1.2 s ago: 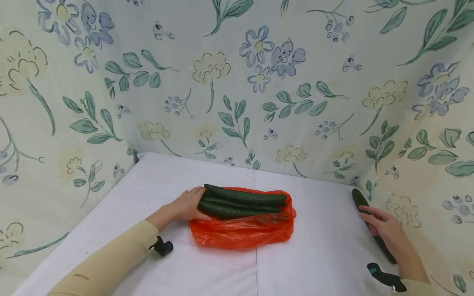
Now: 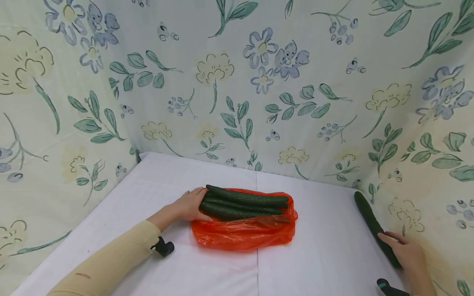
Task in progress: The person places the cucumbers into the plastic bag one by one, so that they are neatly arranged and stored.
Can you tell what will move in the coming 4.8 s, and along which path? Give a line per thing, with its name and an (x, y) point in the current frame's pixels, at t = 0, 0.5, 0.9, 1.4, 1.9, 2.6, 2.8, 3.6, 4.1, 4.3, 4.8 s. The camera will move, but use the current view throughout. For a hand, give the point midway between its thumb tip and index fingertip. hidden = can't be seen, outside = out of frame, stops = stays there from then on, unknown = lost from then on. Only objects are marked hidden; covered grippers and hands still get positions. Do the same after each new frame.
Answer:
long dark green cucumber: (376, 229) (376, 229) (376, 229) (377, 231) (374, 229) (364, 221) (359, 217) (336, 203) (311, 198) (301, 197) (271, 198)
right hand: (389, 234) (389, 238) (389, 239) (389, 241) (387, 240) (379, 229) (376, 226) (354, 213) (332, 209) (322, 208) (296, 207)

